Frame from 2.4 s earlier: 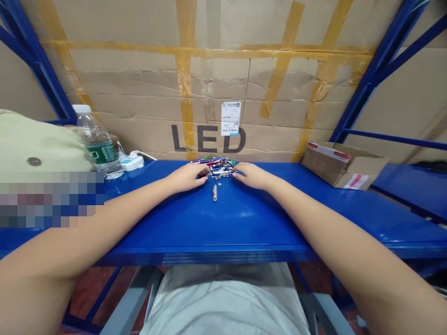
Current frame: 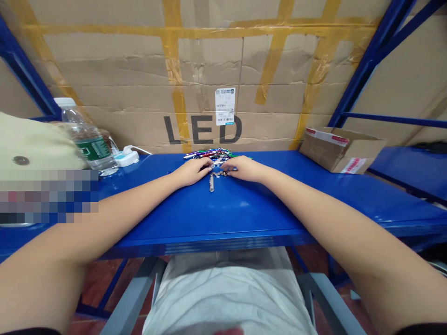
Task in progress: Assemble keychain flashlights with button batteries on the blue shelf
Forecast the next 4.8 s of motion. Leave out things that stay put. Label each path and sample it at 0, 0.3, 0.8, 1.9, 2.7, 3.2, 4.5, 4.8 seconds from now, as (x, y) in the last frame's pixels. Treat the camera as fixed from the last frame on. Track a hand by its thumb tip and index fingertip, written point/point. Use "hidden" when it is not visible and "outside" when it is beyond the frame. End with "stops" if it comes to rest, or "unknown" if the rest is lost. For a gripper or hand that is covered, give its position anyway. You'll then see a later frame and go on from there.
right hand: (230, 173)/(221, 172) (232, 172)/(222, 172) (222, 164)/(213, 156) (235, 172)/(231, 174) (220, 164)/(217, 164) (226, 169)/(217, 166) (235, 170)/(234, 171) (230, 162)/(231, 165)

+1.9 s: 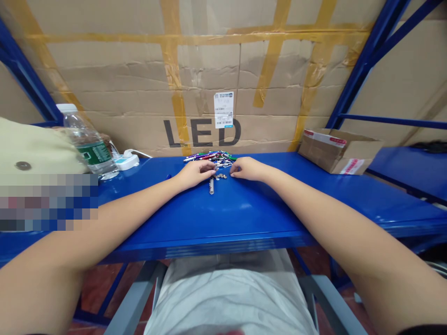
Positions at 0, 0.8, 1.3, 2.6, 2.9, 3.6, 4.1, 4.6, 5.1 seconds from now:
right hand: (235, 175)/(231, 177) (220, 166)/(217, 167) (226, 172)/(217, 169) (235, 173)/(233, 173) (230, 165)/(231, 167) (220, 167)/(221, 162) (227, 179)/(226, 179) (229, 179)/(227, 179) (224, 166)/(222, 165)

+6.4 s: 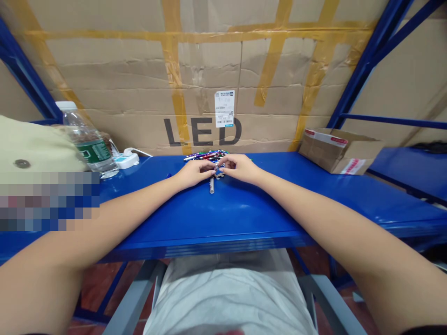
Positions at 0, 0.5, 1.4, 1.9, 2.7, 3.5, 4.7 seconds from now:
left hand: (215, 172)/(218, 169) (207, 158)/(209, 154) (204, 157)/(205, 152) (215, 169)/(218, 166) (215, 173)/(222, 170) (215, 171)/(220, 168) (217, 170)/(222, 167)
right hand: (222, 169)/(219, 167) (236, 157)/(234, 157) (212, 163)/(213, 166) (223, 160)/(224, 162) (226, 172)/(226, 174) (223, 168)/(229, 175) (219, 160)/(227, 175)

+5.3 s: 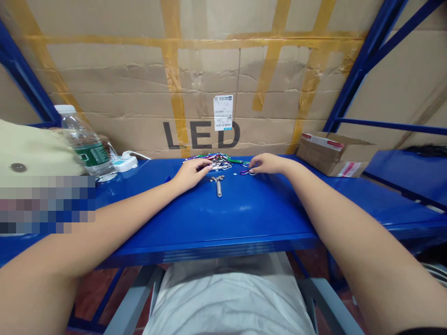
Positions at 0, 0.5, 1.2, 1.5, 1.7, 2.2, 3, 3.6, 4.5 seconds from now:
purple flashlight with metal clip: (245, 172) (240, 168) (217, 173) (216, 174) (216, 174) (214, 172) hidden hidden hidden
left hand: (212, 167)/(214, 165) (210, 165)/(213, 165) (211, 174)/(214, 176) (210, 175)/(215, 177) (212, 174)/(216, 175) (212, 172)/(218, 167) (213, 175)/(212, 165) (213, 170)/(214, 169) (216, 171)/(216, 168)
right hand: (252, 172)/(250, 170) (239, 171)/(239, 173) (217, 177)/(221, 183) (216, 173)/(214, 178) (215, 174)/(213, 179) (222, 170)/(224, 174) stops

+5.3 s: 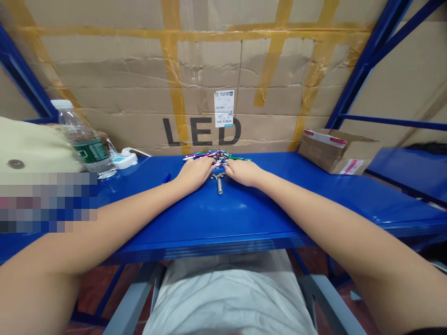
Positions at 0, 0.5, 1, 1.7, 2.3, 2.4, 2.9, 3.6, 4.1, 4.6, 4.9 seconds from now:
left hand: (214, 166)/(214, 164) (208, 153)/(209, 153) (178, 169)/(168, 172) (205, 166)/(208, 163) (209, 175)/(214, 168) (210, 175)/(215, 169) (214, 176)/(218, 170) (213, 176)/(214, 171) stops
right hand: (224, 166)/(228, 169) (221, 153)/(225, 155) (237, 163)/(237, 160) (229, 171)/(219, 172) (231, 174)/(225, 176) (228, 172)/(223, 169) (221, 170)/(219, 166) (225, 175)/(218, 176) (225, 168)/(224, 168) (219, 173)/(220, 176) (234, 169)/(231, 169)

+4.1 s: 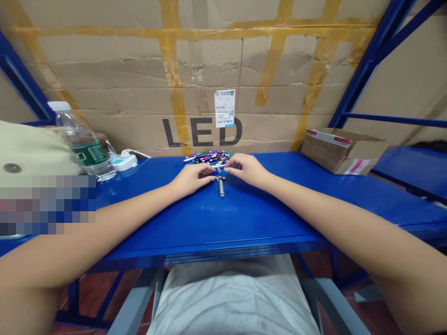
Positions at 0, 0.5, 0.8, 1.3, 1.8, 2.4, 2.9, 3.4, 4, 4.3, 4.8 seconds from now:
right hand: (226, 169)/(226, 170) (221, 175)/(221, 178) (236, 170)/(233, 170) (238, 173)/(237, 174) (233, 168)/(233, 170) (226, 164)/(224, 164) unknown

